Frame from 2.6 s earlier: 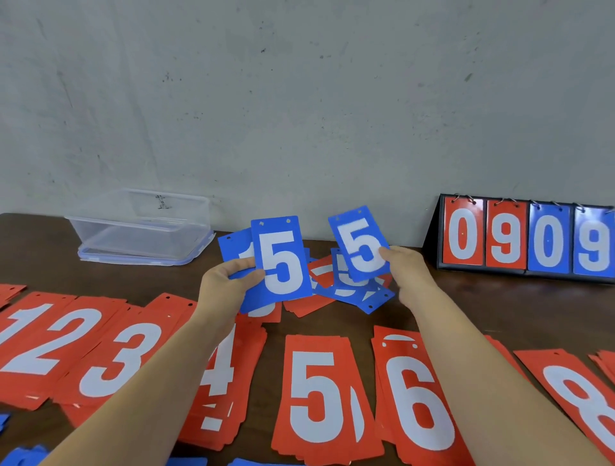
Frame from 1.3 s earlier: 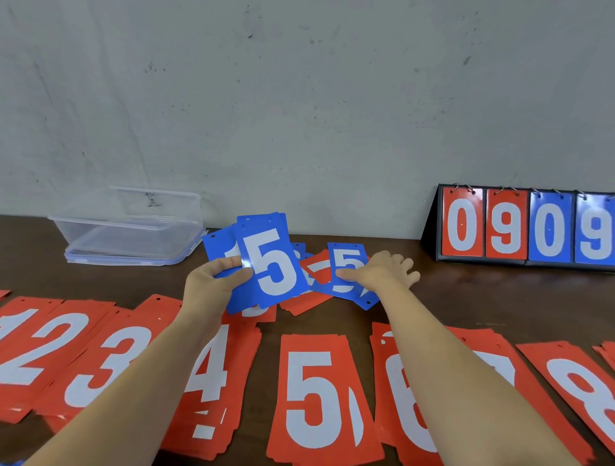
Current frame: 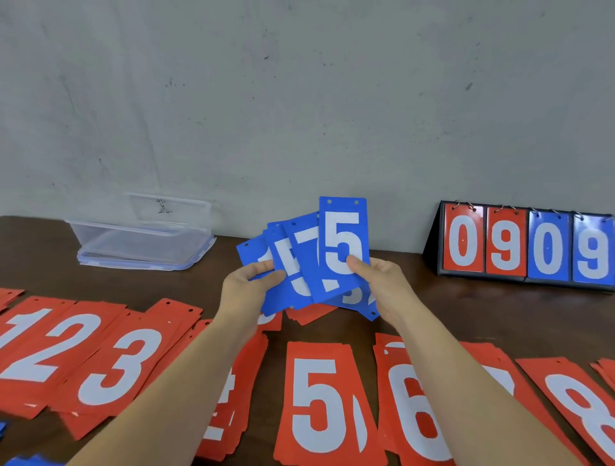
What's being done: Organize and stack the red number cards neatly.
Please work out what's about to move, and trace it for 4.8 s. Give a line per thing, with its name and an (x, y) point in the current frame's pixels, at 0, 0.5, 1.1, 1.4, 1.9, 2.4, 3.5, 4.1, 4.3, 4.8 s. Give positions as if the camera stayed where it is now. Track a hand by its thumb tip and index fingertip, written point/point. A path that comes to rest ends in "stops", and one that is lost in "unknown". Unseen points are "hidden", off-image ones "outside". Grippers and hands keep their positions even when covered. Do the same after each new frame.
stack of blue number 1 cards: (256, 261) (231, 265) (243, 264) (252, 259) (250, 262) (268, 258) (271, 270) (249, 271) (254, 295) (262, 358)
blue number 5 card: (288, 266) (273, 263) (286, 264) hidden hidden hidden hidden hidden hidden hidden
blue number 5 card: (343, 240) (359, 270) (366, 237) (320, 255) (362, 240) (315, 264) (348, 271) (365, 296) (386, 360) outside
blue number 7 card: (309, 252) (341, 301) (350, 311) stops
left hand: (285, 269)/(274, 261) (259, 269)/(247, 262) (271, 269)/(259, 263) (285, 269)/(275, 272) (282, 267)/(277, 271) (296, 270)/(294, 273) (269, 284)/(249, 259) (233, 298)/(230, 283) (228, 329)/(225, 312) (223, 422)/(221, 411)
right hand: (346, 257)/(343, 262) (367, 272)/(378, 298) (372, 253)/(372, 258) (330, 265)/(335, 272) (361, 253)/(361, 254) (326, 274)/(328, 278) (360, 280)/(364, 284) (388, 305)/(390, 299) (418, 377)/(419, 366) outside

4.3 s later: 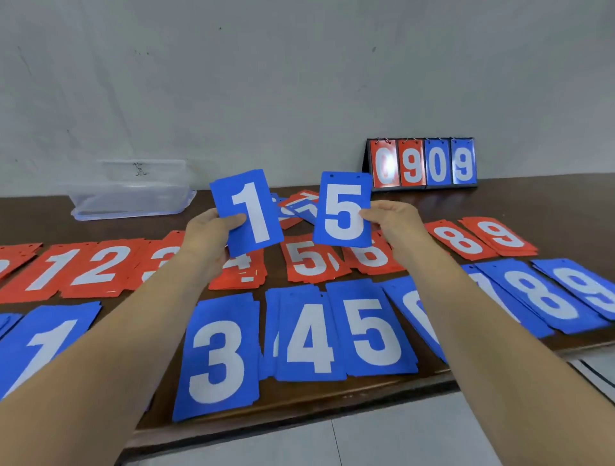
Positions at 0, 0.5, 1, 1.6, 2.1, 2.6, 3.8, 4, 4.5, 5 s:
stack of blue number 1 cards: (247, 213) (265, 245) (270, 265) (253, 278) (125, 289) (75, 333) (58, 336) stops
blue number 5 card: (343, 209) (366, 295) (362, 310) (360, 320) (358, 328) stops
blue number 7 card: (306, 208) (306, 208) (306, 208) (306, 208) (306, 208) (306, 208) hidden hidden (315, 213) (323, 180)
left hand: (244, 216)/(238, 209) (261, 248)/(258, 245) (270, 270)/(262, 265) (239, 290)/(233, 282) (59, 295)/(67, 291) outside (196, 231)/(193, 210) (236, 219)/(231, 202) (256, 216)/(251, 202) (240, 215)/(232, 203)
right hand: (360, 210)/(361, 207) (390, 300)/(386, 289) (393, 312)/(402, 295) (270, 278)/(273, 285) (117, 279)/(124, 289) (110, 281)/(107, 280) (253, 220)/(252, 214) (298, 209)/(297, 206) (308, 215)/(330, 204) (335, 179)/(335, 180)

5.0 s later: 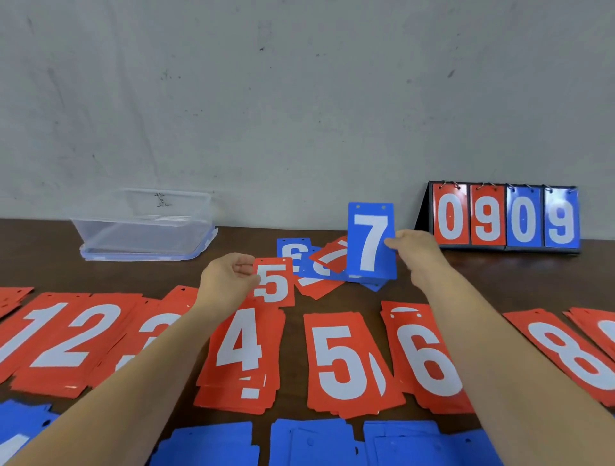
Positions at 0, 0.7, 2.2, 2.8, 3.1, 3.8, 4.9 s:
blue number 7 card: (371, 241) (385, 248) (427, 256) (448, 272) (476, 285) (578, 419) (555, 455)
red number 5 card: (273, 282) (275, 281) (336, 340) (335, 362) stops
left hand: (259, 276)/(252, 257) (289, 283)/(259, 253) (321, 322)/(311, 316) (323, 330)/(301, 308) (353, 328)/(330, 304) (479, 399)/(450, 359) (373, 327)/(359, 297)
right hand: (387, 239)/(387, 238) (397, 240)/(396, 244) (455, 259)/(461, 262) (490, 284)/(492, 285) (532, 303)/(530, 302) outside (496, 327)/(498, 316)

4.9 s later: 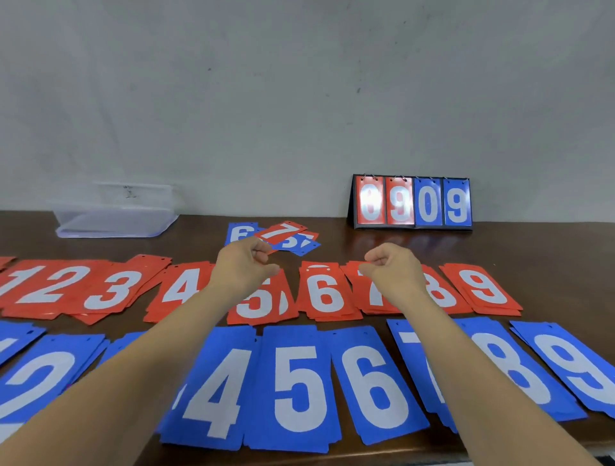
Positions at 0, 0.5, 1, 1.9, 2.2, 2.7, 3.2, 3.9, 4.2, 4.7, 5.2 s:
red number 7 card: (280, 232) (280, 232) (279, 232) (326, 217) (331, 216) (336, 217) (344, 210) (386, 269) (375, 284) (376, 276) (376, 276)
blue number 3 card: hidden (259, 239) (259, 239) (266, 241) (272, 242) (279, 236) (244, 208) (278, 249) (261, 254) (224, 247) (203, 240)
blue number 3 card: hidden hidden hidden (287, 242) (287, 242) (287, 242) (287, 242) (287, 242) (287, 242) (287, 242) (272, 242)
left hand: (277, 265)/(269, 246) (229, 240)/(223, 229) (229, 242)/(224, 233) (261, 240)/(248, 225) (274, 250)/(263, 235) (266, 244)/(259, 220) (230, 195)/(227, 197) (256, 231)/(251, 231) (253, 229)/(252, 231) (216, 219)/(218, 233) (203, 224)/(203, 229)
right hand: (360, 261)/(364, 255) (301, 222)/(314, 225) (276, 231)/(309, 224) (336, 216)/(342, 215) (343, 210)/(349, 209) (347, 210)/(353, 208) (357, 202)/(364, 201) (396, 257)/(398, 257) (385, 274)/(394, 277) (363, 253)/(365, 255) (278, 244)/(288, 228)

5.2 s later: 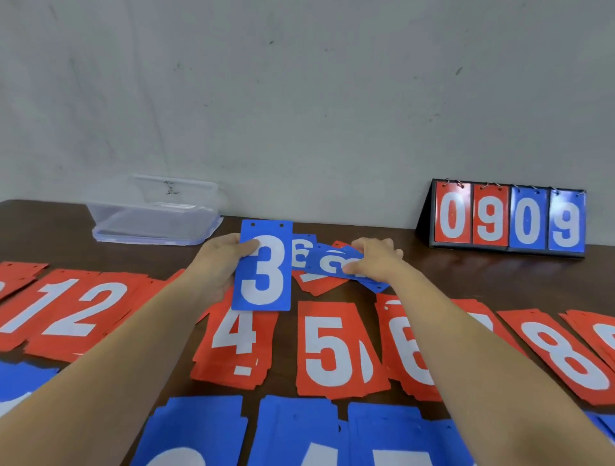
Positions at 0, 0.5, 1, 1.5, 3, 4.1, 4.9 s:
blue number 3 card: (262, 266) (249, 263) (275, 260) hidden hidden hidden hidden
blue number 3 card: (334, 262) (348, 261) (355, 231) (276, 244) (263, 253) hidden hidden
blue number 3 card: hidden hidden (339, 260) (339, 260) (376, 223) (267, 258) (272, 256)
blue number 3 card: hidden hidden hidden hidden (350, 266) (346, 265) (361, 233)
left hand: (260, 243)/(259, 248) (249, 238)/(247, 246) (263, 242)/(265, 243) (259, 236)/(262, 230) (249, 242)/(247, 239) (253, 248)/(252, 245) (260, 244)/(255, 242)
right hand: (343, 266)/(353, 244) (364, 247)/(362, 250) (369, 232)/(371, 238) (342, 233)/(348, 233) (391, 232)/(393, 238) (343, 265)/(367, 259) (361, 236)/(366, 241)

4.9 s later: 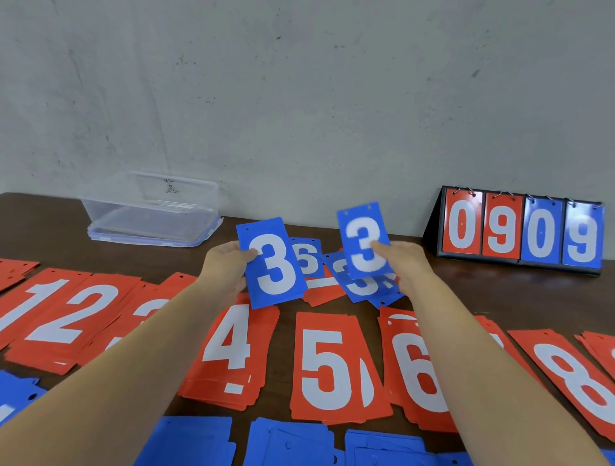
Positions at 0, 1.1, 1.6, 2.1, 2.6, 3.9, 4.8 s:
blue number 3 card: (365, 241) (263, 251) hidden hidden hidden hidden hidden
blue number 3 card: (356, 281) (356, 273) (283, 251) (253, 251) (208, 255) (218, 260) (220, 395)
blue number 6 card: (307, 258) (307, 258) (307, 258) (307, 258) (300, 256) (316, 233) outside
left hand: (258, 249)/(254, 247) (242, 246)/(240, 242) (250, 244)/(255, 237) (241, 257)/(239, 250) (198, 258)/(192, 254) (205, 266)/(206, 256) (203, 386)/(221, 364)
right hand: (365, 245)/(370, 249) (362, 270)/(371, 265) (296, 248)/(305, 254) (330, 236)/(334, 245) (283, 256)/(324, 254) (332, 237)/(335, 238) outside

